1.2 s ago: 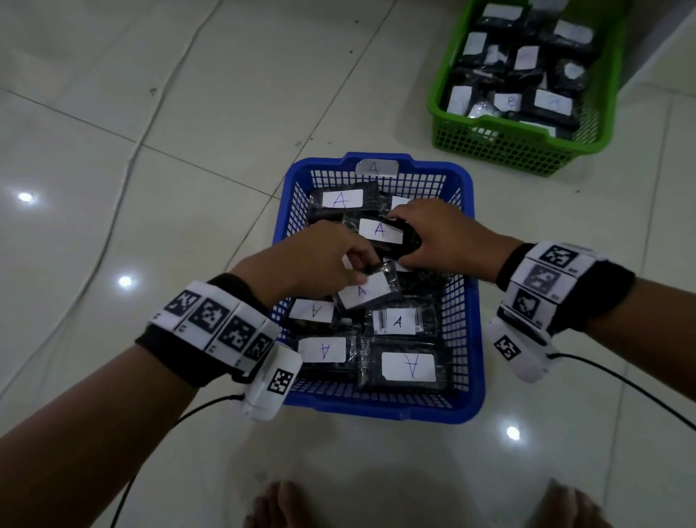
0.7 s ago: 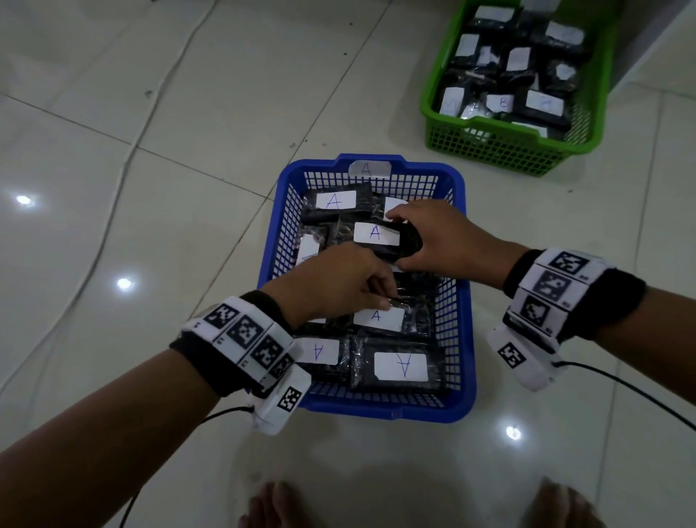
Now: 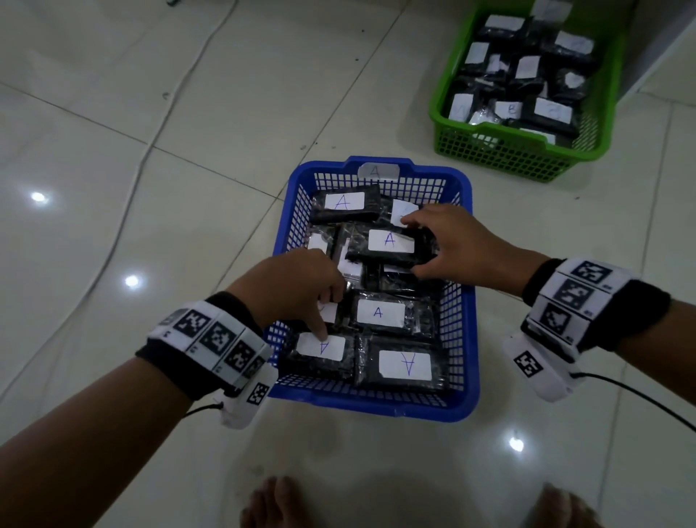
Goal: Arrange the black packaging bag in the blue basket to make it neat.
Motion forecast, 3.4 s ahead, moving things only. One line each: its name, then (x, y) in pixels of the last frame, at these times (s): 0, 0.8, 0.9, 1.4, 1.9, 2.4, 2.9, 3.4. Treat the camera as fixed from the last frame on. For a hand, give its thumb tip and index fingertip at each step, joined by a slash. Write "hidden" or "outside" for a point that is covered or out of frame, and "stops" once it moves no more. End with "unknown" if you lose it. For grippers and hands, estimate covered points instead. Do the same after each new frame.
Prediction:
blue plastic basket: (375, 288) (375, 288) (375, 288) (375, 288) (372, 282) (335, 186) (332, 114) (375, 46)
black packaging bag labeled A: (389, 243) (434, 247) (434, 249) stops
black packaging bag labeled A: hidden (363, 232) (380, 240) (399, 250) stops
left hand: (329, 340)/(336, 301) (342, 246)/(352, 240) (361, 255)/(368, 252) (396, 254)/(375, 272) (287, 250)/(293, 216) (342, 284)/(348, 272) (297, 190)/(337, 176) (351, 106)/(370, 100)
right hand: (411, 273)/(405, 223) (424, 266)/(427, 224) (424, 289)/(421, 232) (423, 288)/(426, 225) (406, 439)/(399, 400) (362, 287)/(364, 282) (399, 190)/(398, 186) (518, 148)/(485, 119)

